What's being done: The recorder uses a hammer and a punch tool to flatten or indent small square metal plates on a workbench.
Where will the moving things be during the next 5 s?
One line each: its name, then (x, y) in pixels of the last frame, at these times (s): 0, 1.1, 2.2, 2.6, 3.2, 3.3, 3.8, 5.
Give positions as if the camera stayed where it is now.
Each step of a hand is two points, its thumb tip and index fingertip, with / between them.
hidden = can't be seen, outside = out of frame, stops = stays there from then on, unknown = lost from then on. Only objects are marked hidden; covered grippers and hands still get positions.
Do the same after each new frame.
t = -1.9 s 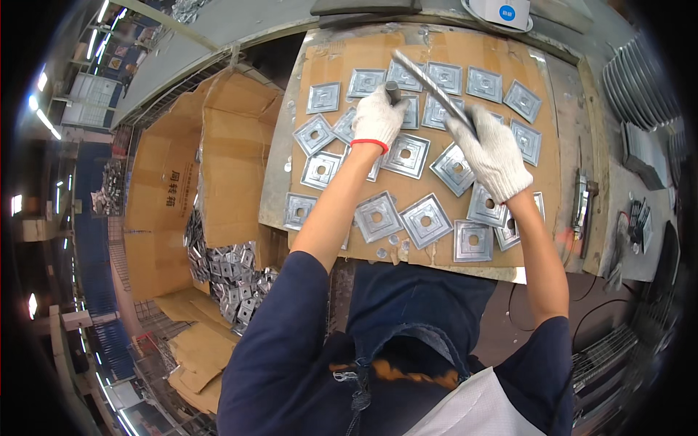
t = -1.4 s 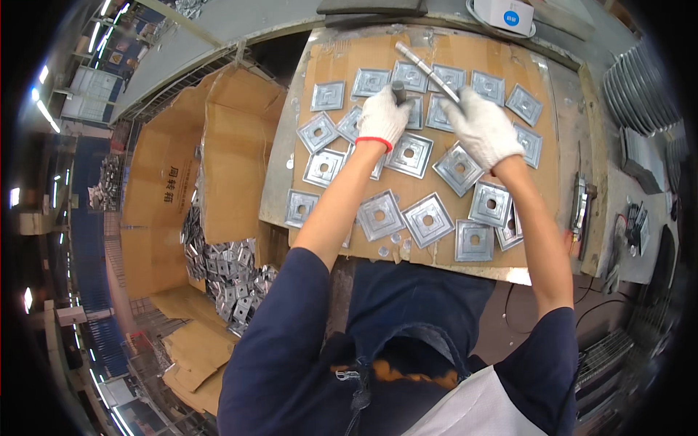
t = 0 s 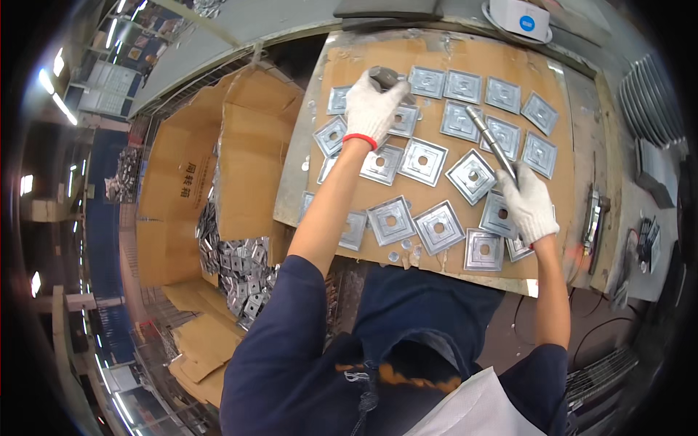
short dark steel punch: (386, 80) (457, 101) (456, 95) (452, 100) (478, 106) (493, 112) (503, 120) (504, 108)
long shiny steel hammering rod: (493, 144) (508, 159) (511, 115) (484, 110) (532, 147) (537, 156) (540, 172) (525, 174)
square metal plate: (461, 121) (466, 126) (466, 121) (465, 124) (452, 136) stops
left hand: (412, 89)/(399, 85) (471, 116)/(458, 109) (470, 111)/(458, 103) (463, 116)/(454, 104) (493, 121)/(482, 113) (505, 129)/(493, 119) (511, 133)/(497, 121) (515, 127)/(502, 115)
right hand: (499, 172)/(508, 175) (514, 185)/(520, 193) (510, 155)/(522, 162) (490, 141)/(502, 148) (535, 169)/(541, 179) (541, 178)/(545, 188) (543, 193)/(545, 201) (533, 196)/(539, 205)

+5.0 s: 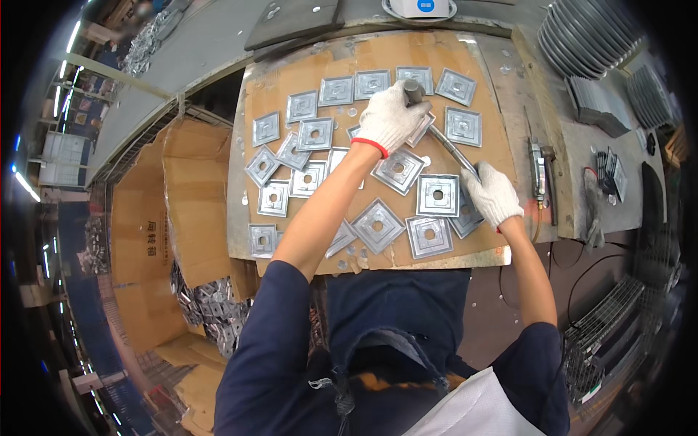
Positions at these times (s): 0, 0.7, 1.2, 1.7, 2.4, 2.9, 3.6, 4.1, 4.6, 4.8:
short dark steel punch: (412, 93) (407, 67) (381, 92) (408, 101) (414, 104) (419, 109) (418, 104) (415, 110) (408, 87) (399, 84)
long shiny steel hammering rod: (452, 149) (517, 152) (511, 164) (508, 163) (510, 164) (510, 162) (426, 101) (431, 108) (453, 166) (466, 141)
square metal plate: (414, 125) (394, 117) (394, 117) (420, 122) (423, 123) (423, 122) (421, 122) (421, 124) (419, 111) (419, 107)
left hand: (427, 107)/(413, 100) (423, 77)/(410, 76) (394, 103)/(381, 103) (421, 111)/(407, 108) (428, 118)/(413, 109) (430, 117)/(418, 106) (432, 118)/(417, 114) (433, 121)/(414, 104) (424, 95)/(411, 93) (419, 92)/(405, 90)
right hand: (464, 168)/(475, 174) (516, 176)/(519, 181) (511, 186)/(516, 193) (508, 185)/(516, 192) (509, 183)/(516, 189) (511, 180)/(518, 188) (440, 126)/(457, 128) (446, 134)/(460, 137) (462, 185)/(476, 191) (475, 172)/(484, 182)

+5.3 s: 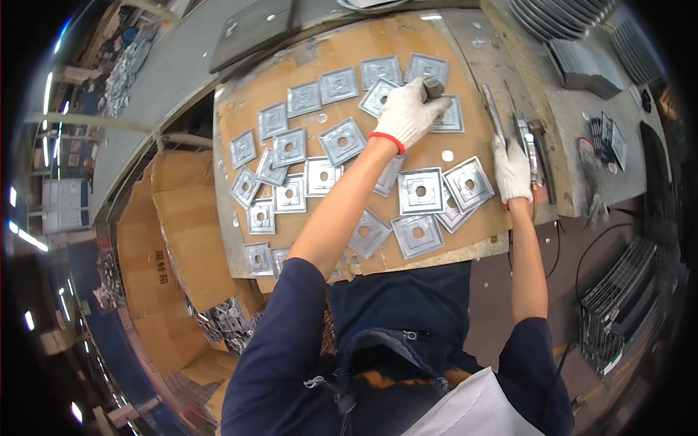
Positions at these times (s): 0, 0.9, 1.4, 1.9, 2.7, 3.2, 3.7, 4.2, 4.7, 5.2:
short dark steel punch: (433, 88) (446, 94) (444, 94) (425, 92) (414, 43) (423, 54) (423, 53) (424, 54) stops
long shiny steel hammering rod: (495, 120) (516, 56) (494, 83) (478, 125) (491, 111) (488, 111) (485, 111) (479, 92) (444, 44) (494, 57)
square metal plate: (444, 113) (445, 114) (444, 114) (436, 118) (429, 136) stops
left hand: (444, 102)/(435, 96) (454, 109)/(442, 100) (456, 110)/(439, 101) (434, 112)/(427, 97) (432, 55)/(416, 52) (439, 61)/(416, 58) (437, 60)/(416, 54) (439, 62)/(420, 56) (445, 65)/(429, 56) (441, 63)/(423, 59)
right hand: (495, 138)/(502, 147) (505, 96)/(511, 102) (502, 124)/(514, 126) (481, 160)/(492, 166) (493, 133)/(495, 145) (490, 132)/(494, 142) (489, 131)/(494, 140) (488, 111)/(493, 122) (456, 65)/(476, 76) (498, 87)/(510, 96)

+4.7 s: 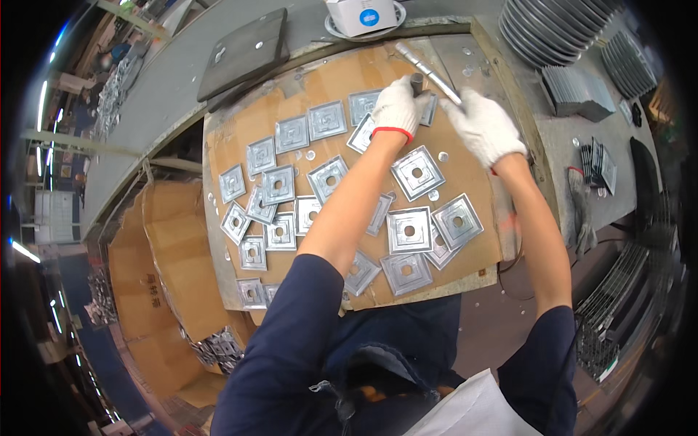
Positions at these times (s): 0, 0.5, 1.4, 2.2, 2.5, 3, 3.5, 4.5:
short dark steel punch: (416, 84) (415, 83) (361, 58) (337, 71) (332, 79) (330, 68) (317, 57) (265, 89)
long shiny steel hammering rod: (431, 76) (483, 89) (475, 134) (466, 143) (465, 141) (459, 139) (463, 138) (449, 146)
square metal plate: (419, 107) (420, 107) (411, 88) stops
left hand: (432, 95)/(415, 85) (427, 94)/(409, 89) (382, 65)/(367, 63) (331, 34)/(327, 49) (328, 42)/(320, 57) (312, 36)/(314, 46) (297, 25)/(299, 34) (239, 84)/(246, 80)
right hand: (444, 100)/(463, 108) (487, 123)/(498, 129) (478, 158)/(486, 165) (466, 166)/(479, 173) (468, 169)/(481, 175) (466, 168)/(479, 174) (466, 169)/(479, 175) (465, 185)/(478, 186)

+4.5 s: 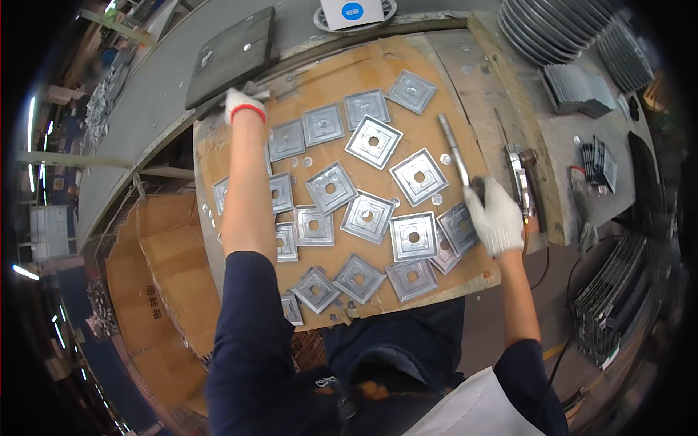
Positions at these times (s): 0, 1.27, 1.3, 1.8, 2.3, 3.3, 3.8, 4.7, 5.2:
short dark steel punch: (255, 93) hidden hidden hidden (328, 171) (407, 59) (413, 61) (422, 65) (420, 64)
long shiny steel hammering rod: (455, 152) (483, 143) (483, 143) (483, 143) (483, 143) (481, 135) (475, 136) (433, 40) (485, 106)
square metal plate: (411, 92) (411, 92) (411, 92) (411, 92) (411, 92) (411, 92) (423, 91) (425, 91) (434, 96)
left hand: (228, 90)/(236, 84) (252, 327)/(270, 337) (254, 327)/(274, 338) (242, 316)/(251, 331) (319, 131)/(318, 120) (426, 67)/(405, 54) (425, 71)/(409, 63) (432, 79)/(410, 74) (435, 78)/(416, 68)
right hand: (470, 189)/(482, 189) (505, 260)/(491, 244) (507, 261)/(492, 245) (507, 274)/(504, 282) (392, 183)/(391, 164) (481, 150)/(484, 148) (480, 157)/(477, 171) (442, 74)/(461, 80) (481, 143)/(492, 150)

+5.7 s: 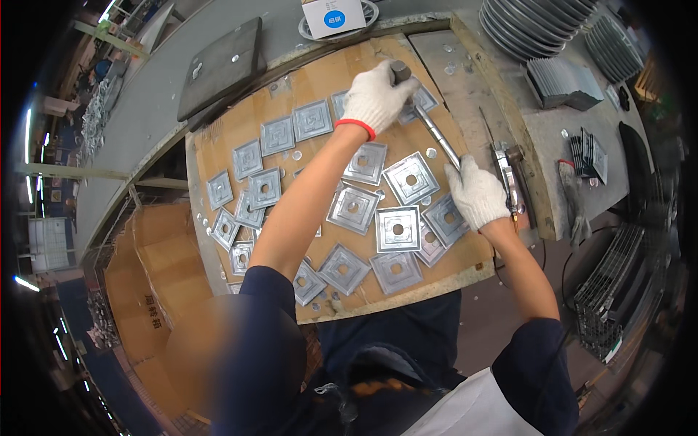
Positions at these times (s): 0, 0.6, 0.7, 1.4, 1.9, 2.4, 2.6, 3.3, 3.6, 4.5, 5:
short dark steel punch: (401, 73) (405, 79) (402, 75) (337, 84) (351, 76) (358, 75) (350, 78) (353, 77) (356, 67) (305, 74) (304, 98)
long shiny steel hammering rod: (438, 137) (463, 112) (446, 147) (450, 135) (451, 135) (449, 119) (394, 31) (396, 46) (410, 115) (419, 108) (403, 137)
square metal plate: (348, 105) (348, 105) (348, 105) (348, 105) (353, 104) (355, 105) (350, 106) (355, 104) (372, 100) (369, 114) (369, 114)
left hand: (420, 84)/(397, 77) (423, 92)/(404, 81) (421, 86)/(402, 78) (351, 88)/(341, 84) (359, 85)/(348, 79) (365, 88)/(356, 84) (360, 90)/(353, 85) (364, 87)/(345, 82) (365, 83)/(350, 73) (322, 88)/(309, 75) (317, 106)/(303, 99)
right hand: (450, 165)/(467, 170) (464, 145)/(477, 156) (458, 168)/(473, 177) (454, 159)/(467, 164) (456, 159)/(473, 164) (457, 145)/(467, 151) (404, 81)/(422, 90) (407, 90)/(429, 93) (418, 141)/(439, 145) (430, 133)/(447, 133) (416, 161)/(433, 159)

